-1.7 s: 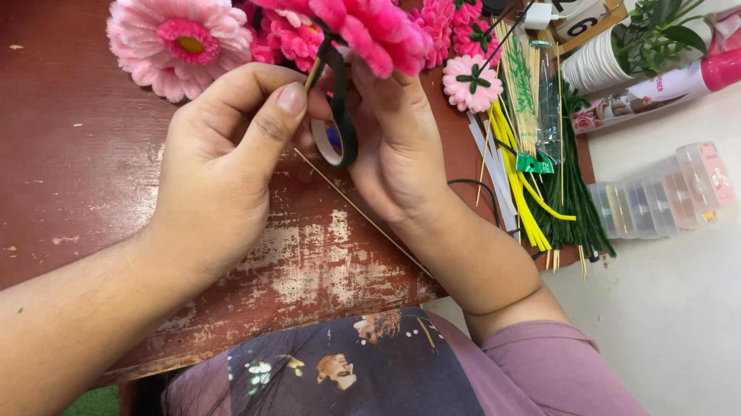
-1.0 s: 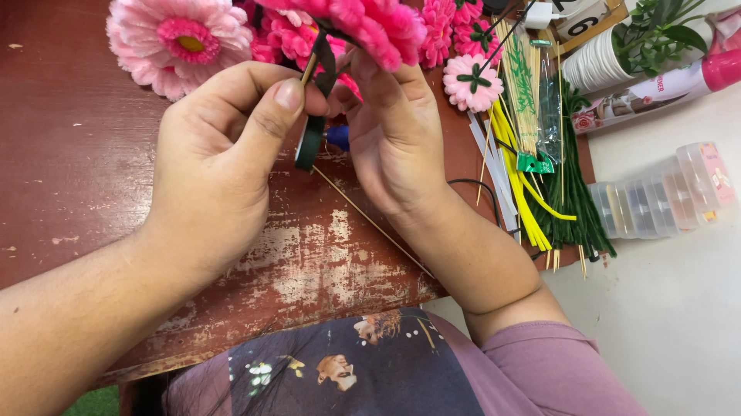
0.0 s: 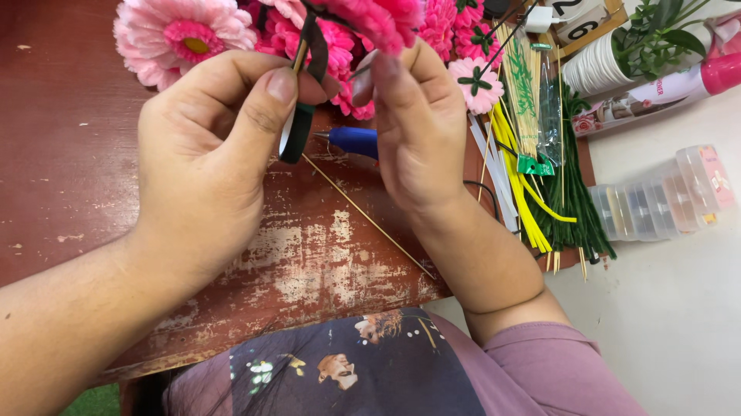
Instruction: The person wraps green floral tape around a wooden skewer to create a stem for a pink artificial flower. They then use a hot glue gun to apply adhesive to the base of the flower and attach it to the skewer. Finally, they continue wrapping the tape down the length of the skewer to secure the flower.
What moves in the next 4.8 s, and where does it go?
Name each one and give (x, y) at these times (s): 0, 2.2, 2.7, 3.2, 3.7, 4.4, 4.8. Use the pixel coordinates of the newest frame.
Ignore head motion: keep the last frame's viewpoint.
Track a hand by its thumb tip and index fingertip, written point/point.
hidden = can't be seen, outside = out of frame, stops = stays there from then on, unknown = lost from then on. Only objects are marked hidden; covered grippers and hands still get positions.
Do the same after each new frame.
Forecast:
hot pink flower on a skewer stem: (359, 16) (348, 21) (409, 46) (377, 26) (380, 51) (350, 37) (352, 39)
roll of green floral tape: (295, 132) hidden hidden (291, 101) (290, 133) (285, 105) (284, 154)
left hand: (288, 74)/(309, 88) outside/(152, 28) (327, 112)/(349, 147) (275, 50)/(296, 84) (278, 80)/(290, 64) (264, 37)/(254, 48) (263, 35)/(259, 49)
right hand: (393, 59)/(376, 69) (342, 64)/(338, 69) (388, 55)/(388, 74) (314, 99)/(311, 48) (324, 112)/(316, 61) (281, 125)/(294, 61) (311, 102)/(293, 80)

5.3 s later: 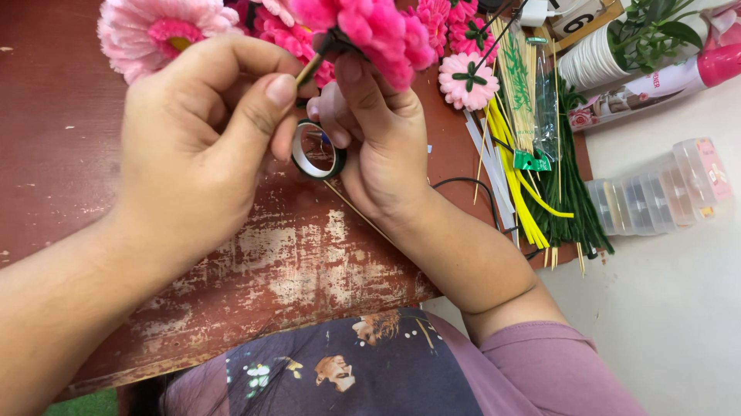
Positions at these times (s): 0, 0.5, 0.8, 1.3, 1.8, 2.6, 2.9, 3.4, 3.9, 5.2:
hot pink flower on a skewer stem: (359, 32) (348, 50) (349, 58) (341, 50) (367, 64) (375, 66) (377, 61) (398, 63) (394, 39) (404, 35)
roll of green floral tape: (317, 149) (324, 162) (328, 159) (328, 162) (331, 171) (328, 168) (327, 166) (336, 144) stops
left hand: (287, 77)/(296, 89) (306, 107)/(329, 112) (308, 109)/(330, 104) (308, 114)/(314, 117) (330, 137)/(326, 122) (333, 139)/(333, 143) (315, 124)/(320, 151) (324, 131)/(315, 137) (333, 129)/(322, 126) (309, 111)/(328, 139)
right hand: (348, 68)/(347, 98) (350, 82)/(356, 116) (361, 105)/(356, 117) (351, 93)/(348, 90) (396, 119)/(355, 141) (377, 120)/(341, 85) (349, 113)/(327, 95) (358, 100)/(342, 88) (353, 91)/(346, 76) (348, 97)/(334, 87)

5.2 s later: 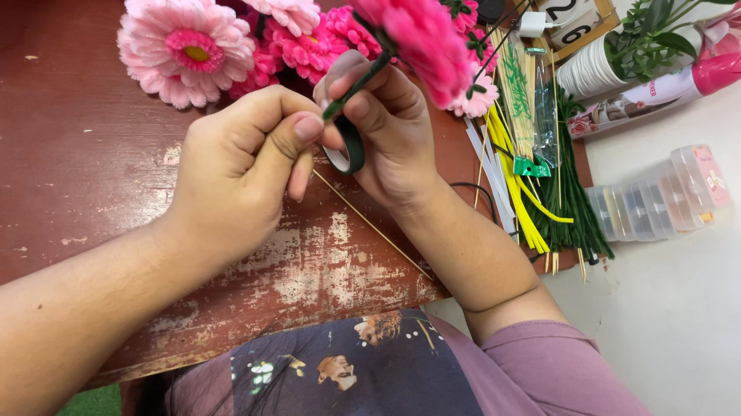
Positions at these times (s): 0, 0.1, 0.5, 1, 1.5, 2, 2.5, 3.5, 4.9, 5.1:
hot pink flower on a skewer stem: (405, 44) (405, 38) (426, 53) (429, 42) (432, 30) (439, 36) (437, 17) (437, 26) (423, 64) (426, 66)
roll of green floral tape: (343, 144) (345, 139) (345, 146) (343, 142) (343, 140) (335, 148) (314, 128) (307, 160) (284, 171) (287, 157)
left hand: (316, 114)/(333, 141) (337, 131)/(320, 122) (314, 115)/(314, 126) (320, 118)/(304, 121) (324, 112)/(303, 114) (301, 104)/(303, 124) (308, 96)/(285, 112) (246, 150)/(261, 142) (260, 134)/(239, 128) (249, 117)/(231, 125)
right hand: (352, 101)/(339, 92) (356, 92)/(342, 86) (351, 101)/(337, 87) (346, 97)/(334, 85) (342, 92)/(340, 84) (332, 103)/(318, 92) (330, 86)/(324, 69) (317, 116)/(311, 106) (280, 122)/(272, 114) (286, 117)/(278, 107)

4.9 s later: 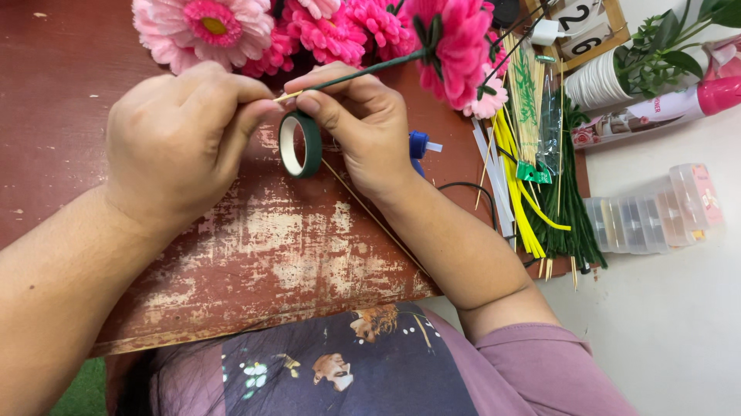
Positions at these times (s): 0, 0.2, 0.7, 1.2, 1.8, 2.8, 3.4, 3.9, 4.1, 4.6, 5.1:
hot pink flower on a skewer stem: (446, 49) (450, 50) (450, 71) (473, 77) (474, 43) (474, 16) (464, 15) (457, 10) (462, 19) (452, 47) (456, 26)
roll of green floral tape: (300, 144) (304, 131) (295, 146) (282, 158) (291, 152) (291, 152) (291, 156) (296, 171) (298, 179) (306, 188) (297, 194)
left hand: (280, 106)/(258, 98) (271, 86)/(252, 93) (283, 106)/(261, 82) (272, 113)/(258, 106) (272, 106)/(264, 107) (277, 119)/(262, 120) (267, 115)/(266, 121) (277, 120)/(265, 110) (278, 126)/(269, 121) (277, 136)/(275, 128) (260, 125)/(250, 114)
right hand: (301, 95)/(292, 86) (307, 90)/(299, 80) (298, 104)/(288, 96) (295, 114)/(288, 103) (294, 107)/(288, 101) (292, 108)/(288, 103) (285, 115)/(284, 105) (282, 126)/(288, 126) (282, 131)/(286, 129) (274, 139)/(287, 134) (266, 147)/(269, 140)

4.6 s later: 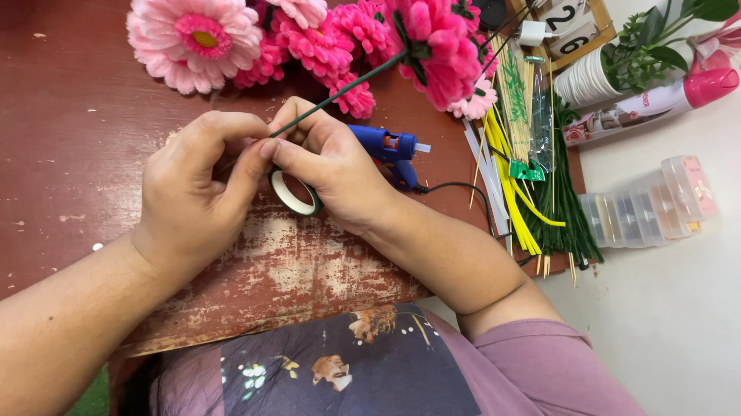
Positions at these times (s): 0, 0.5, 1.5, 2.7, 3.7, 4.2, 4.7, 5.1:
hot pink flower on a skewer stem: (431, 51) (433, 31) (224, 46) (231, 51) (264, 51) (256, 50) (250, 50) (233, 55)
roll of green floral tape: (295, 192) (288, 198) (270, 220) (276, 225) stops
left hand: (266, 143)/(264, 135) (248, 132)/(238, 122) (220, 98)/(216, 84) (237, 114)/(236, 109) (266, 134)/(265, 119) (258, 132)/(247, 92) (220, 94)/(243, 89) (236, 109)/(235, 105)
right hand: (263, 145)/(276, 140) (257, 153)/(259, 147) (224, 212)/(258, 180) (239, 179)/(258, 173) (246, 164)/(280, 154) (240, 168)/(261, 163) (247, 167)/(256, 163) (239, 178)/(253, 175)

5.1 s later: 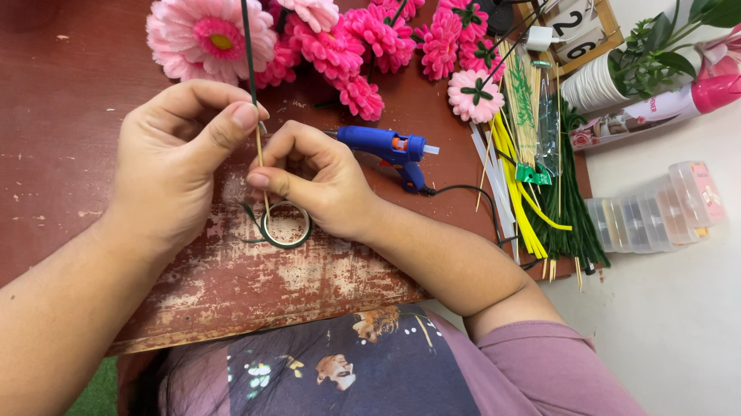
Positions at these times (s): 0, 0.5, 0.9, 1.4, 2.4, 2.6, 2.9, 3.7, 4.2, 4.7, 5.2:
hot pink flower on a skewer stem: (250, 58) (262, 58) (275, 61) (242, 55) (230, 55) (243, 57) (248, 58) (252, 51) (580, 172) (598, 94) (527, 91)
left hand: (252, 111)/(250, 106) (261, 121)/(259, 120) (273, 130)/(267, 133) (266, 120)/(256, 129) (244, 102)/(244, 111) (252, 110)/(250, 117) (254, 116)/(252, 120) (266, 121)/(258, 125) (230, 114)/(250, 97) (254, 119)/(261, 107) (254, 117)/(261, 103)
right hand: (253, 177)/(266, 175) (251, 182)/(279, 174) (251, 181)/(280, 177) (261, 170)/(271, 154) (259, 163)/(244, 164) (258, 163)/(261, 168) (257, 166)/(269, 167) (256, 166)/(287, 158) (612, 95)/(620, 67) outside (674, 11)/(669, 22)

